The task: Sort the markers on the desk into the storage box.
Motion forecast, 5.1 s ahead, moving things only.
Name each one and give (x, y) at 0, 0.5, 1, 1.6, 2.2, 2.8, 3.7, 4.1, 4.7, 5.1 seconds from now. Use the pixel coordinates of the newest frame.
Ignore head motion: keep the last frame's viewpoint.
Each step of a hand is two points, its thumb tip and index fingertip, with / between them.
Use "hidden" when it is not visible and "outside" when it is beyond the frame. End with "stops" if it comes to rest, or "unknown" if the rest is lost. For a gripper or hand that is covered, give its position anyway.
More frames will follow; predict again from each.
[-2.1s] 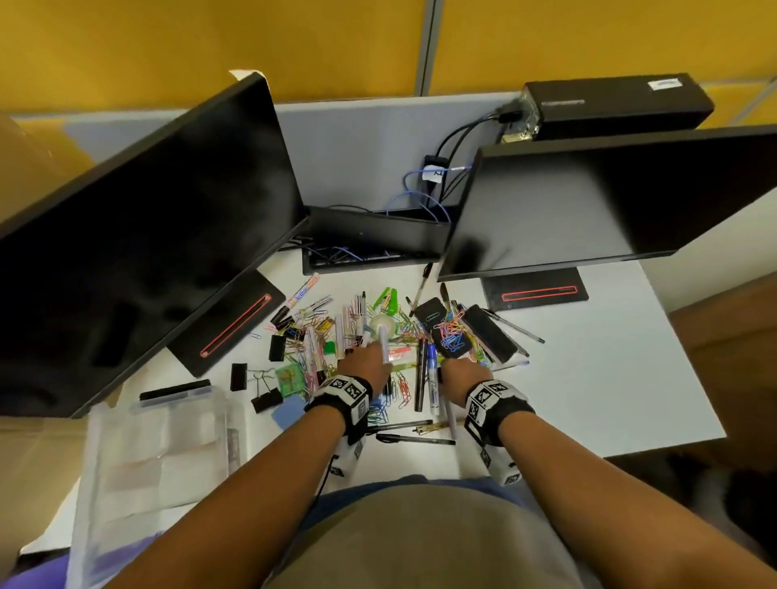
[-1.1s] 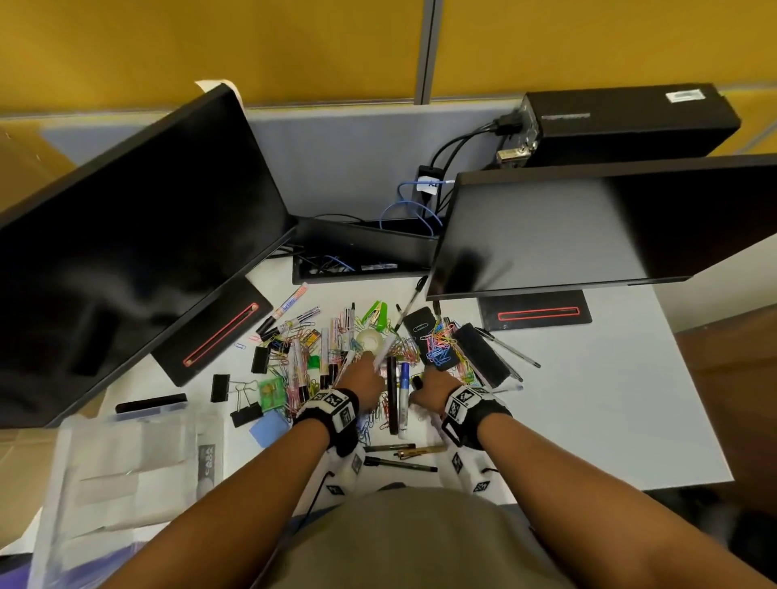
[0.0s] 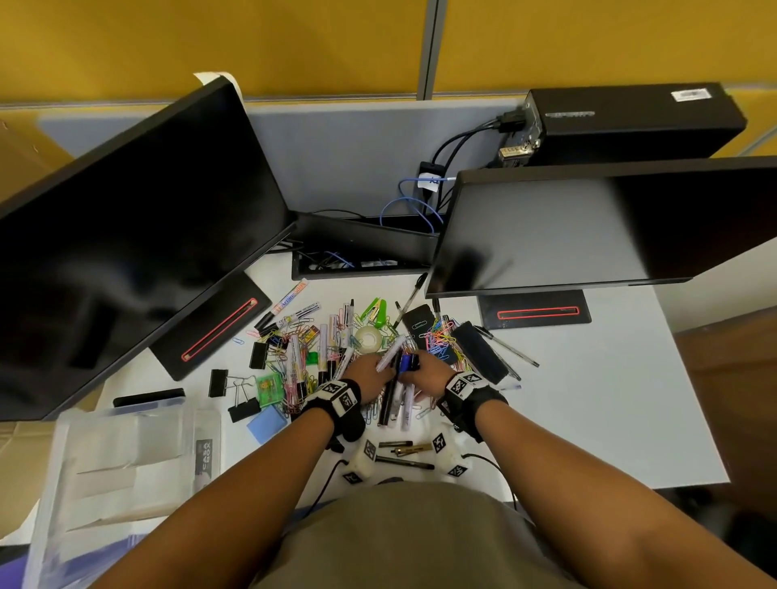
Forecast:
white marker with black cap: (390, 355) (374, 356) (368, 386) (257, 383) (119, 461) (93, 478) (76, 490) (59, 534) (50, 569) (66, 567)
black marker: (388, 396) (383, 361) (386, 378) (258, 387) (138, 453) (160, 505) (164, 507) (144, 518) hidden hidden
blue-capped and black-capped markers: (406, 386) (412, 360) (397, 343) (298, 336) (190, 394) (167, 408) (155, 420) (119, 447) (82, 527) (113, 530)
left hand: (393, 369)/(388, 378) (376, 361)/(373, 370) (378, 372)/(372, 375) (250, 388)/(244, 375) (129, 461)/(128, 438) (139, 500)/(157, 480) (149, 494)/(167, 490) (65, 474)/(92, 477) (67, 445)/(62, 441) (88, 438)/(71, 431)
right hand: (400, 380)/(401, 374) (392, 366)/(408, 369) (377, 339)/(391, 347) (287, 327)/(299, 341) (202, 388)/(214, 388) (180, 396)/(196, 398) (173, 411)/(183, 403) (153, 433)/(164, 424) (127, 496)/(127, 481) (161, 489)/(166, 484)

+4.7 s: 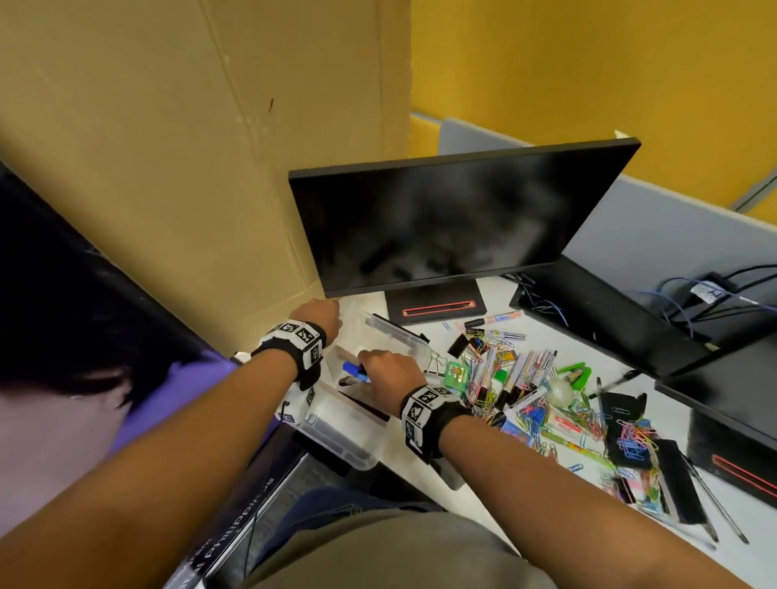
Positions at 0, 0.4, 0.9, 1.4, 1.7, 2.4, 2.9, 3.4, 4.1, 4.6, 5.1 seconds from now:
white marker with black cap: (353, 380) (347, 392) (353, 378) (347, 381) (347, 381) (347, 381) hidden hidden hidden hidden (375, 384)
blue-capped and black-capped markers: (358, 372) (359, 392) (359, 392) (352, 392) (343, 386) (349, 391) (347, 388) (350, 391) hidden hidden (356, 400)
left hand: (339, 318)/(331, 314) (350, 322)/(339, 311) (350, 323)/(343, 310) (348, 327)/(346, 308) (348, 326)/(347, 306) (349, 326)/(350, 304) (348, 326)/(349, 305) (347, 325)/(350, 305) (346, 326)/(347, 307) (398, 318)/(394, 294) (507, 389)/(507, 390)
right hand: (364, 376)/(366, 367) (375, 389)/(374, 389) (358, 390)/(368, 382) (359, 394)/(360, 386) (355, 384)/(348, 374) (356, 389)/(360, 378) (350, 390)/(354, 374) (358, 395)/(358, 385) (358, 394)/(363, 393) (446, 359)/(437, 357) (558, 428)/(554, 435)

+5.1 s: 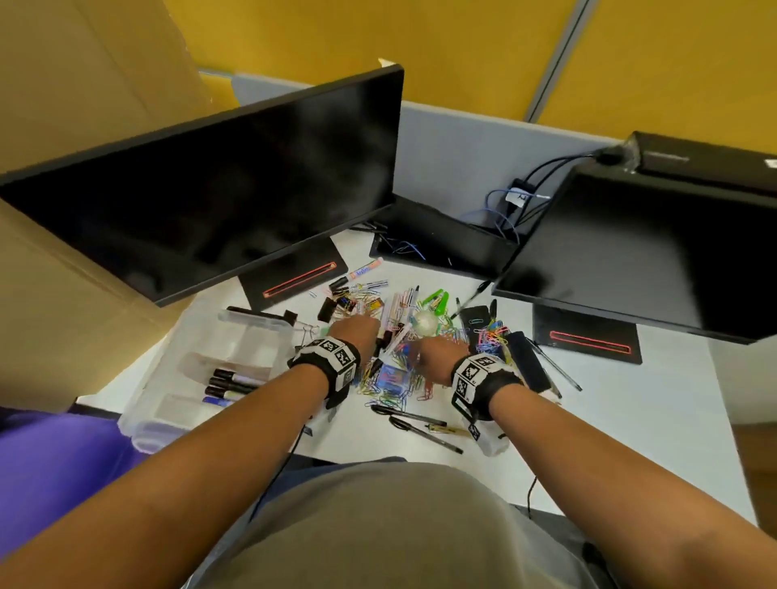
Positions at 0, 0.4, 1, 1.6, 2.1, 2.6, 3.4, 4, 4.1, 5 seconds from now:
pair of black ballpoint pens: (418, 425) (418, 425) (418, 425) (425, 427) (413, 382) (372, 326) (246, 298) (180, 328) (183, 333) (223, 355)
yellow pen: (449, 430) (449, 430) (449, 430) (444, 426) (438, 398) (415, 360) (307, 315) (236, 333) (239, 329) (260, 347)
left hand: (365, 337)/(369, 338) (404, 408)/(403, 402) (405, 414)/(418, 393) (401, 429)/(402, 420) (411, 390)/(403, 395) (380, 335)/(367, 347) (257, 304)/(248, 318) (188, 333)/(180, 355) (194, 342)/(181, 362) (221, 387)/(210, 378)
right hand: (416, 356)/(417, 363) (455, 406)/(449, 401) (462, 434)/(462, 424) (462, 431)/(461, 416) (457, 408)/(451, 400) (428, 375)/(428, 363) (310, 331)/(313, 327) (235, 343)/(245, 355) (229, 339)/(246, 353) (256, 357)/(252, 356)

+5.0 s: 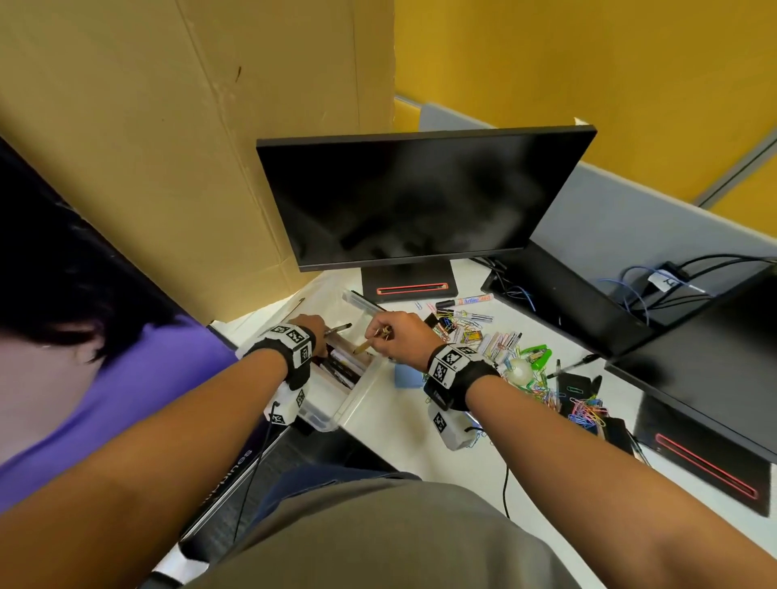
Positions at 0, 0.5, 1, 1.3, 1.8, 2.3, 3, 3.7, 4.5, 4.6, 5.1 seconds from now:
pair of black ballpoint pens: (336, 329) (330, 322) (325, 309) (330, 308) (343, 311) (339, 323) (323, 350) (332, 349) (331, 351) (338, 361) (338, 361)
yellow pen: (380, 334) (337, 357) (322, 365) (327, 357) (335, 363) stops
left hand: (328, 356)/(321, 345) (310, 344)/(309, 340) (324, 312)/(308, 328) (320, 313)/(314, 324) (333, 316)/(338, 323) (340, 290)/(345, 297) (342, 284)/(345, 280) (349, 282)/(353, 277) (335, 285)/(356, 279) (334, 287)/(357, 277) (405, 310)/(420, 298)
right hand: (373, 341)/(369, 339) (349, 353)/(339, 356) (339, 374)/(328, 368) (333, 366)/(338, 374) (352, 316)/(362, 308) (371, 322)/(373, 322) (327, 357)/(343, 358) (355, 358)/(356, 358) (346, 357)/(351, 357) (350, 352)/(350, 351) (442, 361)/(439, 360)

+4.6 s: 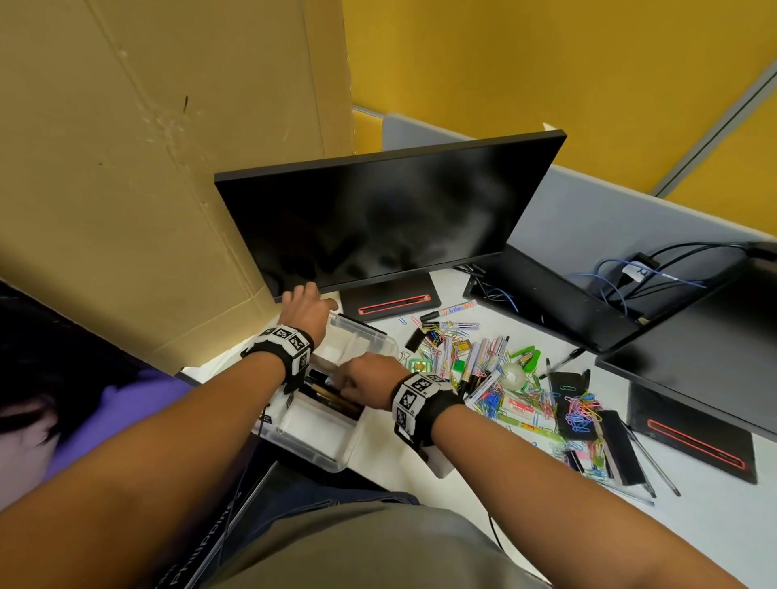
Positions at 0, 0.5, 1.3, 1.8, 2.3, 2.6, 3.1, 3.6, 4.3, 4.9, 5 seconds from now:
white marker with black cap: (444, 359) (444, 359) (444, 359) (444, 359) (444, 359) (444, 359) (439, 355) (440, 331) (438, 346) (442, 362) (444, 361)
left hand: (314, 317)/(337, 302) (393, 332)/(406, 317) (440, 401)/(440, 382) (438, 406)/(429, 373) (435, 410)/(425, 374) (444, 405)/(425, 375) (439, 374)/(433, 351) (447, 333)/(448, 324) (440, 352)/(445, 356) (447, 389)/(429, 372) (447, 388)/(431, 376)
right hand: (341, 387)/(341, 385) (438, 381)/(435, 380) (501, 426)/(497, 418) (500, 403)/(488, 387) (496, 409)/(477, 384) (505, 406)/(492, 386) (507, 409)/(504, 385) (509, 399)/(511, 385) (505, 408)/(503, 388) stops

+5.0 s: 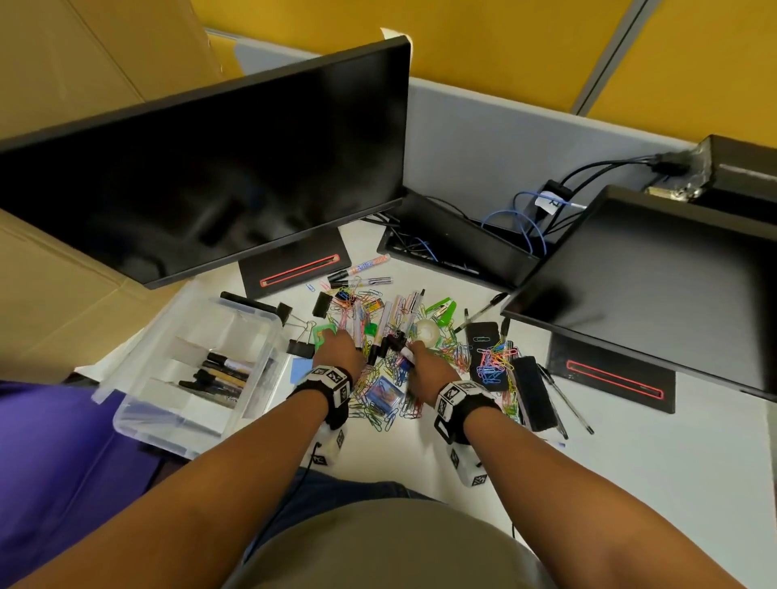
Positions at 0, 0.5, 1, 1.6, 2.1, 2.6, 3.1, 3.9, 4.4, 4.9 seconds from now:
white marker with black cap: (404, 351) (410, 354) (399, 341) (357, 331) (258, 343) (206, 365) (202, 379) (191, 375) (204, 373) (191, 378)
white marker with black cap: (357, 325) (359, 325) (359, 325) (320, 328) (229, 354) (192, 381) (191, 379) (185, 375) (197, 372) (183, 375)
left hand: (355, 355)/(341, 343) (367, 354)/(348, 343) (350, 328)/(339, 332) (315, 320)/(307, 343) (181, 340)/(183, 348) (155, 378)/(161, 379) (152, 375)/(160, 376) (147, 365)/(158, 369) (143, 358)/(143, 360) (126, 344)/(127, 341)
right hand: (414, 375)/(412, 353) (426, 373)/(422, 353) (406, 357)/(410, 347) (356, 349)/(359, 335) (263, 359)/(273, 356) (216, 375)/(233, 366) (222, 374)/(228, 371) (209, 384)/(194, 375) (229, 385)/(214, 377) (204, 376)/(203, 389)

